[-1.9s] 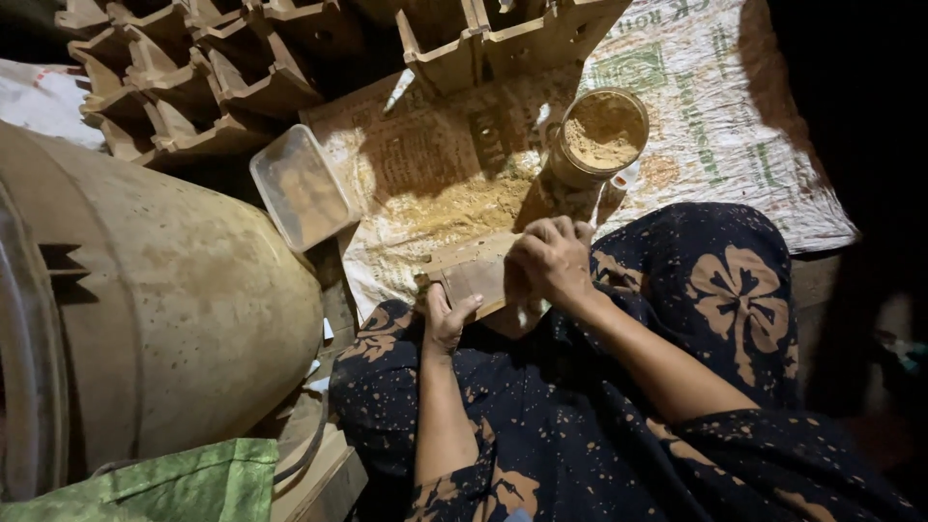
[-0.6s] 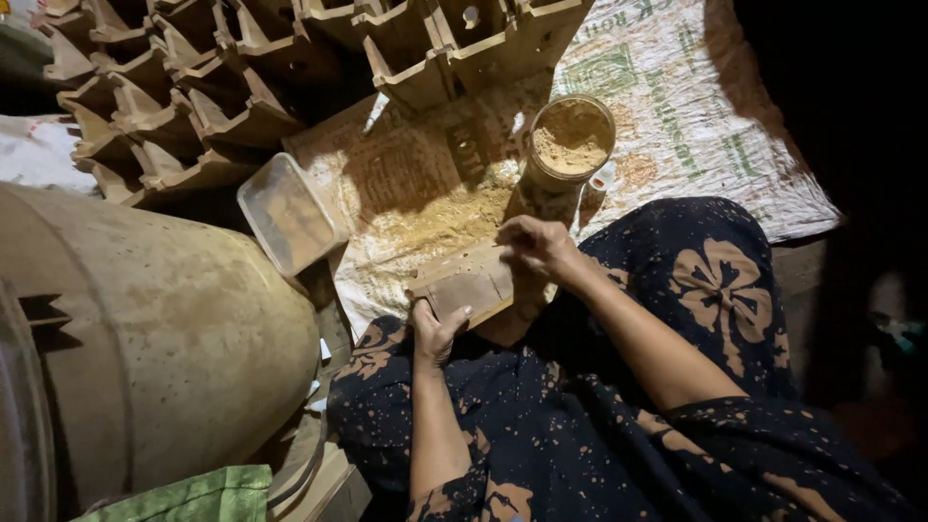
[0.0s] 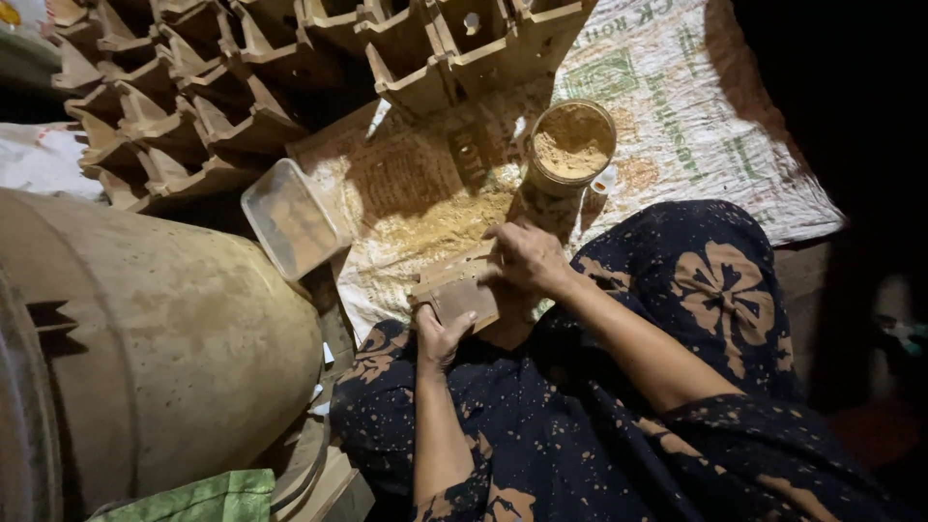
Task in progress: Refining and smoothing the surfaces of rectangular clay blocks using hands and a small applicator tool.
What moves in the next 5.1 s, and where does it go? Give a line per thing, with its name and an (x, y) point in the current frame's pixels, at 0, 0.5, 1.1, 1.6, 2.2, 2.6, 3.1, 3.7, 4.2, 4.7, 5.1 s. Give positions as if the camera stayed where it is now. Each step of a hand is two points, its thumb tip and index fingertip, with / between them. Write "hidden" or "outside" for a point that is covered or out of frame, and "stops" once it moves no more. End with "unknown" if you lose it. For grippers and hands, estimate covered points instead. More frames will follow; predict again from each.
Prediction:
rectangular tan block with small holes: (467, 289) (470, 294) (488, 279) (477, 280) (482, 278) (476, 278) (481, 276) stops
left hand: (478, 318)/(461, 309) (475, 321)/(457, 309) (495, 312)/(477, 305) (488, 315)/(479, 302) (487, 320)/(481, 300) (490, 312)/(478, 302) (483, 321)/(475, 300) (506, 309)/(483, 298) (496, 308)/(475, 290) (495, 306)/(477, 300) (491, 303)/(474, 304)
right hand: (491, 268)/(487, 238) (585, 142)/(592, 146) (555, 174)/(565, 183) (473, 267)/(474, 262) (466, 299)/(461, 266) (476, 295)/(475, 257) (462, 310)/(456, 274) (573, 154)/(575, 153) (563, 155)/(572, 168) (458, 275)/(460, 275) (447, 307)/(443, 285)

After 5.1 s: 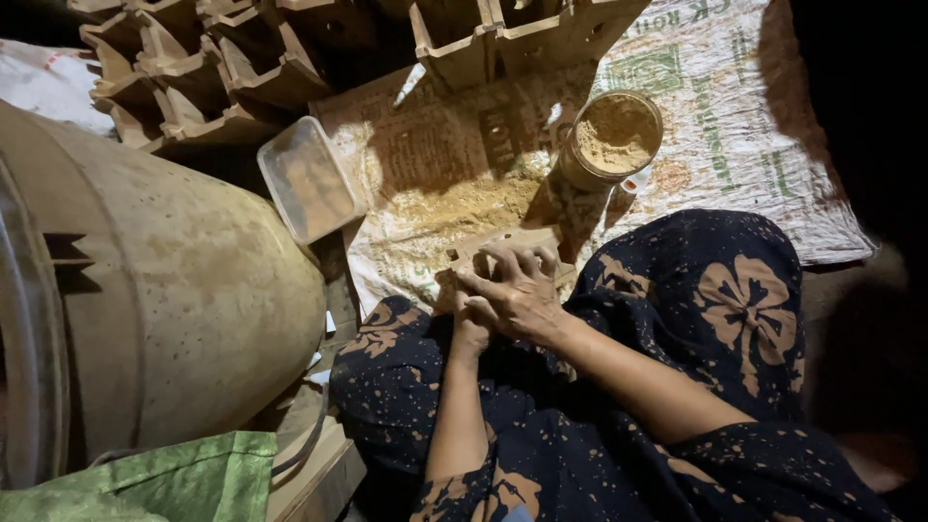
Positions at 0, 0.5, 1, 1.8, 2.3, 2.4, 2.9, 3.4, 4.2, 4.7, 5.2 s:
left hand: (506, 295)/(488, 294) (493, 302)/(483, 279) (496, 300)/(476, 264) (481, 305)/(474, 280) (486, 308)/(481, 292) (480, 310)/(478, 298) (477, 306)/(476, 293) (493, 297)/(481, 290) (489, 306)/(482, 283) (479, 307)/(478, 290) (497, 300)/(476, 271)
right hand: (468, 296)/(465, 273) (469, 300)/(464, 265) (465, 301)/(463, 263) (484, 294)/(477, 265) (490, 291)/(486, 262) (489, 293)/(486, 266) (471, 302)/(464, 273) (507, 292)/(500, 259) (497, 289)/(493, 265) (486, 295)/(478, 267) (479, 299)/(474, 271)

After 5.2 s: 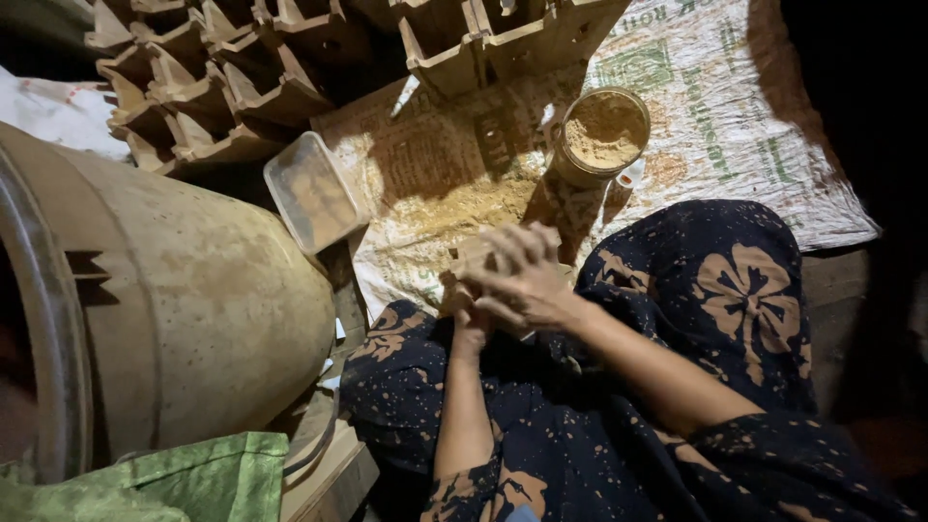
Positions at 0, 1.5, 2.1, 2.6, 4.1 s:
left hand: (495, 296)/(474, 269) (505, 290)/(482, 281) (498, 293)/(479, 286) stops
right hand: (472, 295)/(465, 268) (520, 267)/(517, 247) (574, 168)/(575, 165) (565, 168)/(583, 167) (524, 239)/(526, 218)

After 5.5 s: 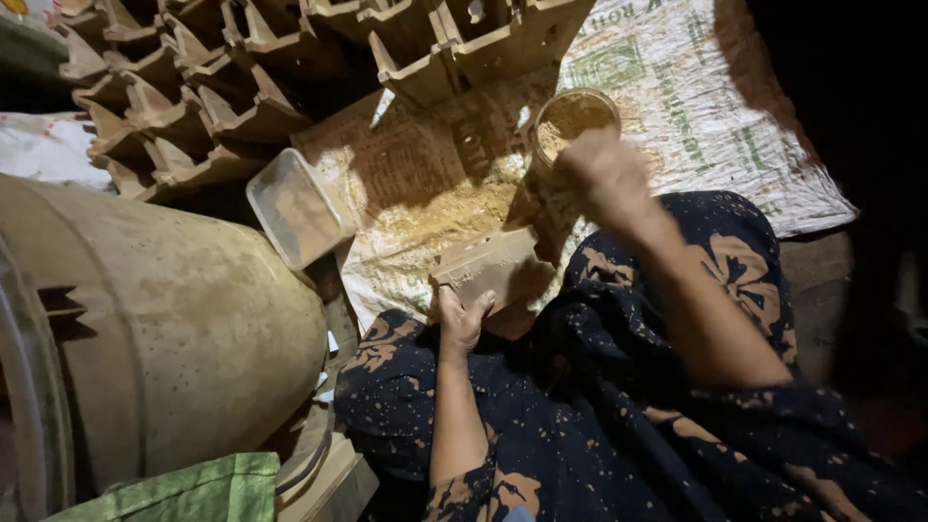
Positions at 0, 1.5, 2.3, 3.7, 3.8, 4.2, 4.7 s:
small white applicator bottle: (599, 188) (599, 188) (599, 188) (599, 188) (607, 185) (628, 187) (504, 279)
left hand: (491, 299)/(471, 293) (493, 299)/(474, 291) (491, 299)/(474, 289) (494, 300)/(474, 292) (494, 299)/(473, 292) (494, 299)/(474, 291) (434, 312)/(461, 292)
right hand: (567, 173)/(573, 174) (523, 211)/(525, 212) (524, 243)/(529, 234) (601, 198)/(638, 162) (590, 192)/(629, 157) (605, 184)/(630, 172) (515, 288)/(511, 259)

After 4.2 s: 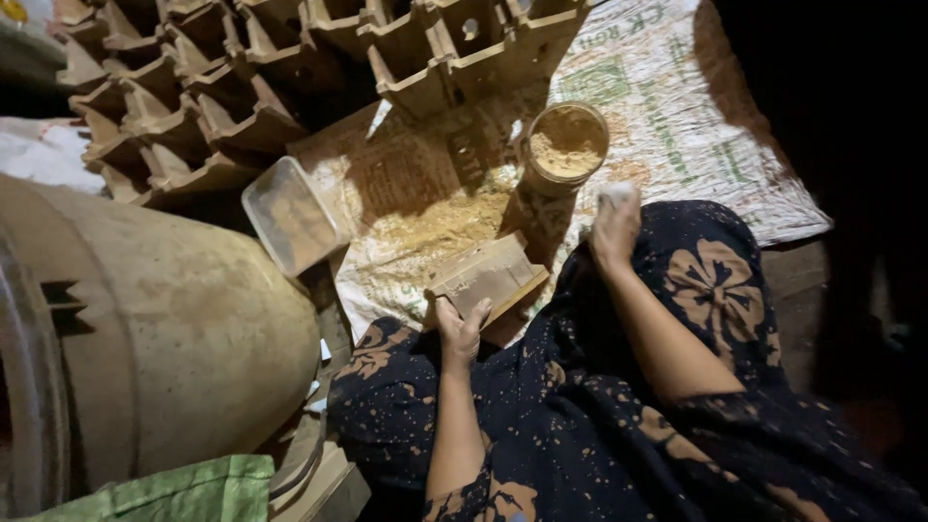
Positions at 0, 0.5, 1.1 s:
small white applicator bottle: (616, 197) (498, 282) (457, 306)
left hand: (484, 305)/(465, 297) (425, 317)/(453, 297) (429, 309)/(456, 295)
right hand: (594, 195)/(618, 183) (506, 292)/(503, 264) (464, 306)/(466, 298)

